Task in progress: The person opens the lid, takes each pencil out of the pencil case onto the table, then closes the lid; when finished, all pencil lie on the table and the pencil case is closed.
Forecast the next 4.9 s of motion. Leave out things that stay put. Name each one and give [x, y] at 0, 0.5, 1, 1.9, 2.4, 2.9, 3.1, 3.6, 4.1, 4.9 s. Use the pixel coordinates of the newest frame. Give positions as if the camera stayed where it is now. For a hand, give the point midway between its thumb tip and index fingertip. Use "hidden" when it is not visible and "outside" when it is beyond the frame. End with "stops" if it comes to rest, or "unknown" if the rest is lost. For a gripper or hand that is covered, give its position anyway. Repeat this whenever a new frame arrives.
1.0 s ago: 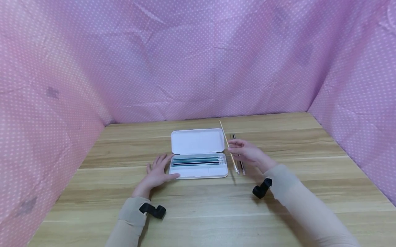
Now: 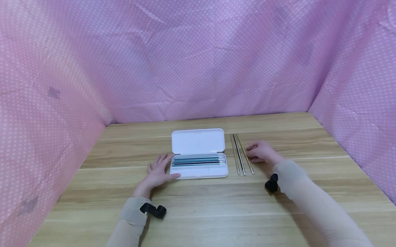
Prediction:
right hand: [246, 153] [244, 154] [243, 156] [242, 155] [240, 150] [225, 152] [219, 155] [203, 155] [199, 158] [200, 161]

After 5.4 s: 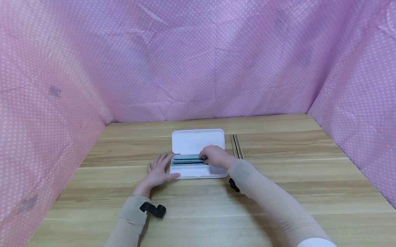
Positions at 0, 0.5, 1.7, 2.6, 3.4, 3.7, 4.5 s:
teal pencil: [198, 161] [198, 161] [193, 149] [214, 148] [243, 144] [248, 148] [251, 150]
right hand: [200, 162] [201, 163] [193, 154] [215, 153] [242, 147] [248, 152] [250, 155]

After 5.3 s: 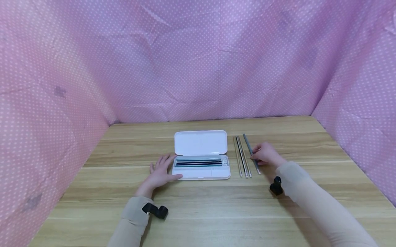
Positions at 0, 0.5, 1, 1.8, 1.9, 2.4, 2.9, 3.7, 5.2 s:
right hand: [252, 158] [251, 159] [250, 160] [249, 159] [249, 158] [242, 152] [221, 150] [203, 160] [205, 166]

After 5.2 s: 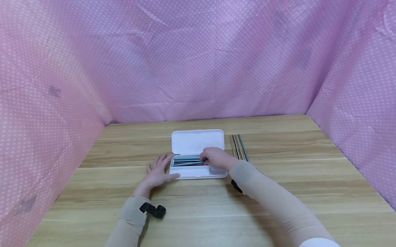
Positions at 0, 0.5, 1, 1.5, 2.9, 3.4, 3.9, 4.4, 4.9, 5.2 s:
teal pencil: [198, 162] [198, 161] [198, 158] [194, 150] [241, 144] [251, 149] [251, 152] stops
right hand: [202, 165] [202, 165] [202, 161] [199, 156] [240, 147] [250, 150] [251, 154] stops

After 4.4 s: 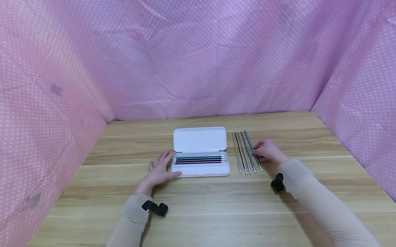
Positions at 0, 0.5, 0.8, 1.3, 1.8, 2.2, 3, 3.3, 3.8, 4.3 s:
right hand: [253, 153] [252, 153] [252, 153] [252, 154] [253, 152] [244, 150] [210, 156] [203, 159] [202, 157] [199, 156]

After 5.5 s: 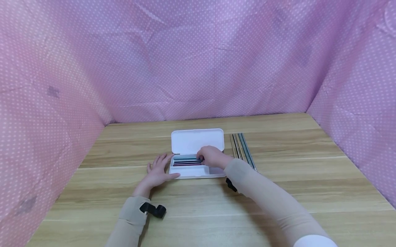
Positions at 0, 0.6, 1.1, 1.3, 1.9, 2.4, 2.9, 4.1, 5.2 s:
dark navy pencil: [197, 161] [197, 162] [198, 161] [197, 161] [198, 160] [193, 157] [196, 156] [239, 153] [258, 150]
right hand: [198, 163] [198, 163] [199, 163] [198, 163] [198, 163] [193, 161] [195, 160] [237, 156] [256, 151]

